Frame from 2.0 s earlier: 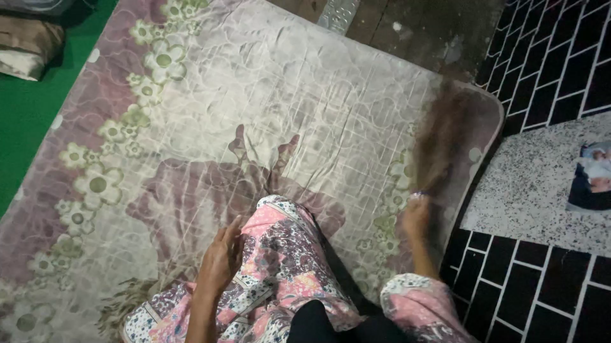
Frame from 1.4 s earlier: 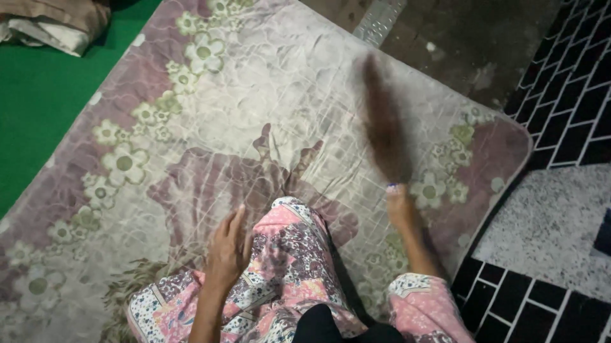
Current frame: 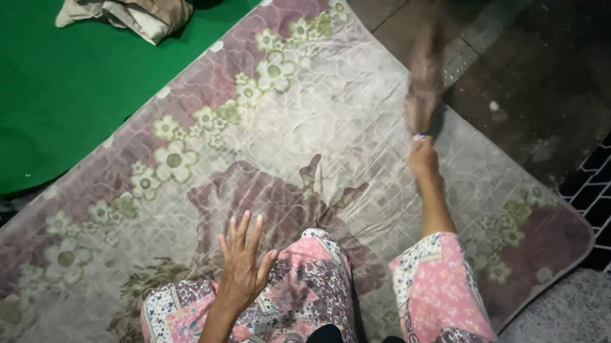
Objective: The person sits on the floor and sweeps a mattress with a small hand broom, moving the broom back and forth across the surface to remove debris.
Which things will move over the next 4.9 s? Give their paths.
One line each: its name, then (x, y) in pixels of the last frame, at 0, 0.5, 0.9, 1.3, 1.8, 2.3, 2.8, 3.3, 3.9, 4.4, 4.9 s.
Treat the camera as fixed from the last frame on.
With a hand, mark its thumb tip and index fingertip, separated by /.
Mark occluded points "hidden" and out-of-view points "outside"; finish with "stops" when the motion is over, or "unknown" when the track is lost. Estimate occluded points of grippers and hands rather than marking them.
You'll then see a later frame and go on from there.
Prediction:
brown hand broom: (425, 84) (436, 100) (408, 108) (287, 113) (256, 123) (203, 167) (189, 216) (208, 160) (283, 172) (235, 216) (17, 231)
left hand: (274, 253)/(261, 219) (250, 246)/(236, 214) (228, 253)/(212, 222) (200, 258)/(186, 228) (160, 266)/(146, 238) (140, 278)/(122, 253) (128, 289)/(110, 266) (144, 303)/(131, 277) (224, 272)/(216, 249) (214, 268)/(224, 262) (86, 268)/(51, 264)
right hand: (420, 140)/(421, 141) (417, 150)/(417, 155) (397, 142)/(396, 152) (327, 142)/(335, 143) (298, 149)/(307, 148) (254, 175)/(261, 169) (246, 215)/(245, 202) (256, 189)/(264, 182) (266, 225)/(269, 231) (213, 263)/(225, 264) (216, 275)/(216, 262)

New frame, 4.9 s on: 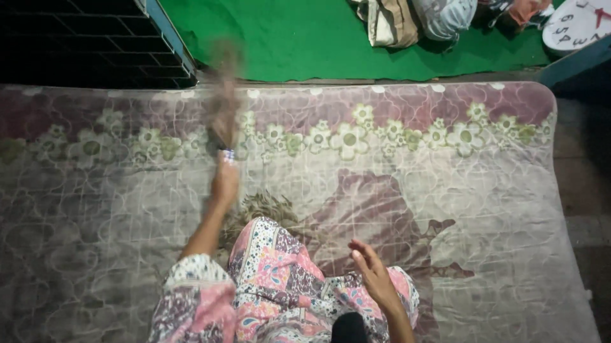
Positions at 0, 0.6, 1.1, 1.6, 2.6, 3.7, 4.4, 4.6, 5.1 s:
brown hand broom: (225, 105) (343, 133) (160, 140) (16, 298) (38, 198) (200, 133) (392, 171) (397, 216) (454, 249)
left hand: (235, 163)/(222, 143) (306, 170)/(305, 155) (173, 190)/(164, 182) (101, 313)/(86, 315) (99, 220)/(72, 212) (209, 184)/(203, 172) (335, 200)/(344, 185) (340, 208)/(352, 197) (387, 218)/(385, 216)
right hand: (356, 254)/(351, 242) (362, 252)/(365, 227) (365, 266)/(367, 240) (338, 282)/(332, 254) (317, 269)/(311, 243) (341, 281)/(337, 253) (401, 300)/(404, 273) (435, 306)/(454, 276) (475, 316)/(501, 292)

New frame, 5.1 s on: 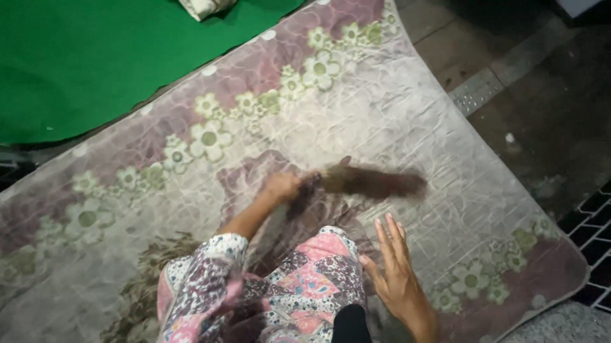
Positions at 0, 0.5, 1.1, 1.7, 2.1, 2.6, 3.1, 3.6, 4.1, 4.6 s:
brown hand broom: (366, 182) (419, 157) (240, 87) (127, 165) (130, 227) (96, 230) (7, 268) (7, 236) outside (35, 284)
left hand: (293, 190)/(293, 187) (358, 160)/(354, 160) (226, 140)/(221, 131) (146, 224)/(135, 217) (119, 297)/(113, 283) (131, 273)/(112, 269) (66, 300)/(51, 298) (60, 269)/(43, 269) outside (92, 342)/(71, 339)
right hand: (364, 260)/(378, 223) (378, 247)/(390, 213) (374, 249)/(383, 215) (331, 284)/(335, 245) (287, 314)/(283, 270) (261, 325)/(248, 286) (237, 312)/(228, 272) (227, 309)/(217, 270) (240, 304)/(226, 266) (240, 315)/(222, 278)

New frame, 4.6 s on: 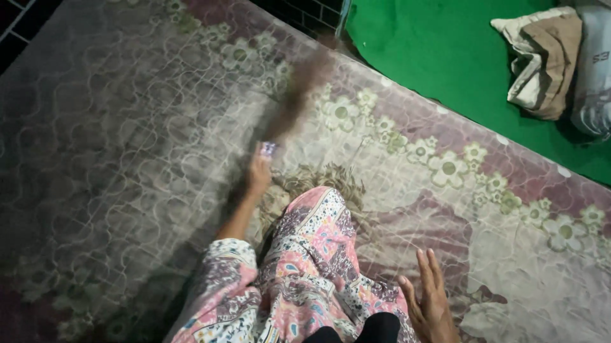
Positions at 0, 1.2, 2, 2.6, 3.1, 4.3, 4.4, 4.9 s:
brown hand broom: (294, 102) (335, 117) (394, 256) (443, 264) (471, 342) (537, 186) (504, 142) (456, 128)
left hand: (263, 158)/(258, 143) (283, 133)/(287, 121) (359, 214)/(376, 213) (394, 216)/(411, 217) (436, 267)/(453, 280) (476, 201)/(474, 191) (474, 183)/(473, 171) (430, 174)/(430, 160)
right hand: (402, 282)/(418, 251) (382, 278)/(396, 247) (420, 321)/(441, 297) outside/(478, 335) outside outside outside outside

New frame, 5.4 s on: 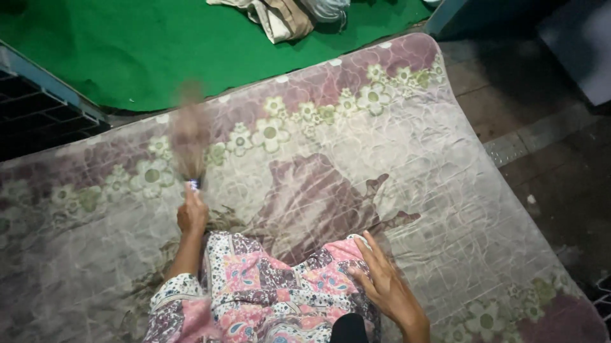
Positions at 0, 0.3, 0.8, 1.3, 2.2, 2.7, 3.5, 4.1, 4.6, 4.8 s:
brown hand broom: (191, 140) (290, 225) (28, 336) (84, 195) (311, 118) (349, 93) (372, 178) (271, 191) (35, 263) (125, 192)
left hand: (200, 193)/(193, 185) (223, 238)/(229, 219) (109, 313)/(94, 318) (143, 235)/(132, 229) (279, 170)/(278, 159) (326, 146)/(327, 135) (318, 175)/(326, 165) (217, 213)/(221, 200) (100, 275)/(88, 274) (169, 244)/(166, 240)
right hand: (352, 271)/(354, 238) (331, 279)/(332, 243) (328, 293)/(327, 258) (325, 295)/(323, 260) (304, 237)/(304, 206) (335, 231)/(336, 203) (332, 228)/(332, 199) (273, 235)/(274, 205) (271, 274)/(268, 239) (273, 292)/(269, 255)

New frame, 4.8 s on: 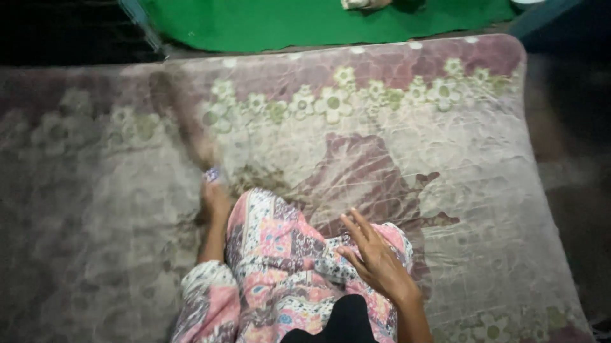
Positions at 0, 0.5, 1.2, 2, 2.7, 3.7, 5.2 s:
brown hand broom: (187, 124) (103, 163) (248, 97) (484, 204) (484, 308) (499, 185) (282, 93)
left hand: (217, 184)/(214, 181) (165, 187)/(155, 187) (271, 146)/(262, 135) (404, 209)/(410, 193) (444, 259)/(455, 261) (435, 165)/(454, 158) (273, 159)/(267, 145)
right hand: (340, 253)/(342, 218) (357, 276)/(358, 239) (383, 279)/(387, 244) (457, 273)/(470, 248) (480, 285)/(492, 265) (474, 272)/(486, 250) (407, 277)/(414, 246)

